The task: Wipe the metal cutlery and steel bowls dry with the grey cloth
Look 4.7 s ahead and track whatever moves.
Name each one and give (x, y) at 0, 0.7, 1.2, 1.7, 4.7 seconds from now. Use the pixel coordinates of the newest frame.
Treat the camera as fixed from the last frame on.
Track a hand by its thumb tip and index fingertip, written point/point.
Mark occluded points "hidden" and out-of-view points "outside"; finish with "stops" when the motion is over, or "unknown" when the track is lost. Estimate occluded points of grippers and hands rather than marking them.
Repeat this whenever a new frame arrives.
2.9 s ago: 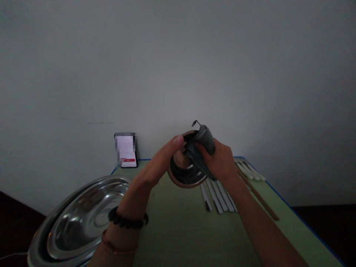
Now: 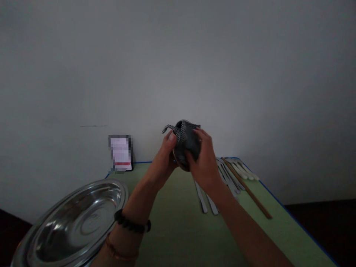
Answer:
small steel bowl: (184, 147) (184, 147) (188, 148) (189, 154) hidden
grey cloth: (187, 141) (194, 145) (196, 143) (192, 143) (173, 204)
left hand: (173, 133)/(186, 129) (173, 133)/(191, 135) (176, 136)/(187, 132) (177, 139)/(196, 142) unknown
right hand: (190, 150)/(191, 132) (199, 168)/(187, 161) (199, 142)/(198, 139) (189, 154)/(191, 138) (173, 234)/(165, 210)

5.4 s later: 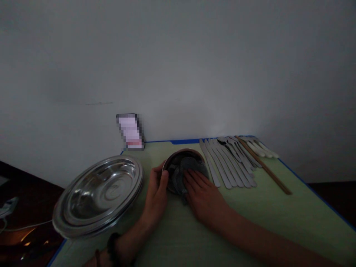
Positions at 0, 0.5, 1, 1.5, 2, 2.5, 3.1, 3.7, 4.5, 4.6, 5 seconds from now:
small steel bowl: (184, 172) (185, 169) (187, 166) (183, 158) (187, 157) stops
grey cloth: (186, 174) (187, 170) (190, 167) (187, 160) (188, 160) (189, 160) stops
left hand: (167, 170)/(168, 167) (173, 176)/(165, 162) (175, 177)/(168, 171) (174, 163)/(168, 154) (168, 155)/(170, 149) (173, 161)/(166, 148) (179, 166)/(167, 150) (181, 164)/(165, 144) (181, 165)/(165, 146) (181, 165)/(165, 145) (179, 167)/(166, 150)
right hand: (184, 193)/(181, 177) (185, 192)/(181, 177) (187, 189)/(182, 174) (184, 180)/(177, 167) (185, 176)/(180, 164) (185, 177)/(180, 165) (186, 177)/(182, 164) (184, 177)/(181, 164) (184, 178)/(180, 165) (184, 179)/(180, 165) (185, 178)/(182, 164)

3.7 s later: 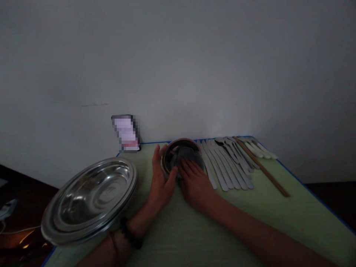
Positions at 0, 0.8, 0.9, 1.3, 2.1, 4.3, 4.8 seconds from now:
grey cloth: (186, 159) (185, 160) (186, 160) (187, 159) (186, 160) (180, 167) (180, 168)
left hand: (176, 166)/(160, 146) (176, 168)/(160, 148) (176, 167)/(160, 147) (174, 170)/(161, 152) (168, 165)/(160, 153) (163, 164)/(170, 162) (163, 164)/(170, 162)
right hand: (180, 180)/(177, 166) (180, 181)/(176, 167) (180, 181)/(176, 167) (181, 180)/(178, 165) (181, 183)/(176, 167) (172, 193)/(168, 172) (172, 195)/(168, 173)

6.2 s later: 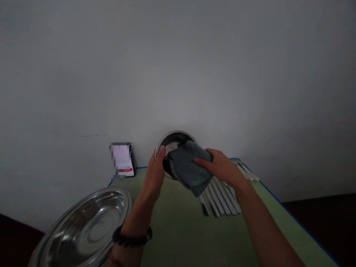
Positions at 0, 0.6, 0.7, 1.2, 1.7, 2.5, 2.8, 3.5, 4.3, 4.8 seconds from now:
small steel bowl: (176, 154) (176, 168) (174, 168) (175, 164) (169, 164) (189, 175) (186, 172) (187, 163) (181, 161) (190, 182)
grey cloth: (190, 166) (186, 159) (186, 165) (186, 160) (180, 165) (194, 163) (194, 162) (191, 167) (191, 161) (194, 166)
left hand: (163, 146)/(169, 144) (163, 151)/(173, 153) (160, 150)/(170, 153) (162, 147)/(170, 146) (157, 149)/(164, 148) (181, 157)/(188, 151) (181, 160)/(174, 145) (181, 160)/(171, 140) (177, 158)/(170, 140) (184, 167)/(184, 151)
right hand: (195, 159)/(200, 161) (200, 166)/(194, 163) (194, 182)/(187, 179) (186, 165)/(190, 149) (188, 189)/(180, 174) (191, 158)/(197, 156) (191, 154)/(196, 159) (187, 168)/(193, 162) (191, 161)/(195, 154) (195, 164)/(195, 158)

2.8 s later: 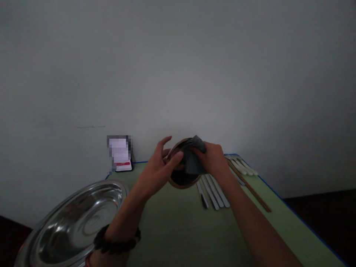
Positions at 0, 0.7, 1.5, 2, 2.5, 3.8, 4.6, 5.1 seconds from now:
small steel bowl: (185, 164) (186, 155) (180, 153) (189, 174) (181, 161) (181, 151) (179, 154) (183, 159)
left hand: (181, 150)/(174, 136) (181, 150)/(171, 130) (177, 148)/(169, 130) (184, 157)/(184, 142) (178, 165)/(173, 136) (179, 154)/(165, 124) (181, 155)/(167, 125) (183, 154)/(176, 131)
right hand: (190, 146)/(195, 152) (186, 161)/(192, 155) (190, 154)/(194, 148) (194, 157)/(194, 151) (191, 160)/(193, 150) (193, 145)/(195, 143) stops

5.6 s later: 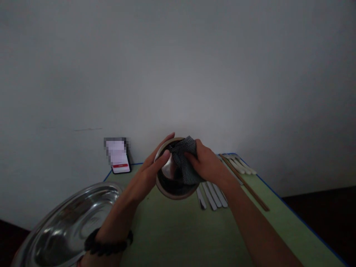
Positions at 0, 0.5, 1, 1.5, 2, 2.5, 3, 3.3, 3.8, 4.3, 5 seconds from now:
small steel bowl: (177, 168) (179, 173) (179, 175) (180, 176) (179, 177) (180, 177) (179, 178) (179, 179) (179, 171) (171, 150) (177, 161)
grey cloth: (187, 159) (187, 162) (187, 164) (187, 164) (188, 165) (187, 166) (187, 167) (187, 167) (186, 158) (182, 156) (187, 156)
left hand: (171, 151)/(174, 135) (172, 153)/(178, 139) (171, 152)/(179, 140) unknown
right hand: (188, 152)/(189, 149) (187, 156)/(189, 153) (186, 157)/(188, 154) (186, 158)/(189, 155) (186, 159)/(189, 155) (186, 159)/(189, 156) (186, 161)/(188, 157) (185, 161)/(188, 157) (185, 153)/(190, 152) (180, 149)/(180, 153) (186, 150)/(189, 146)

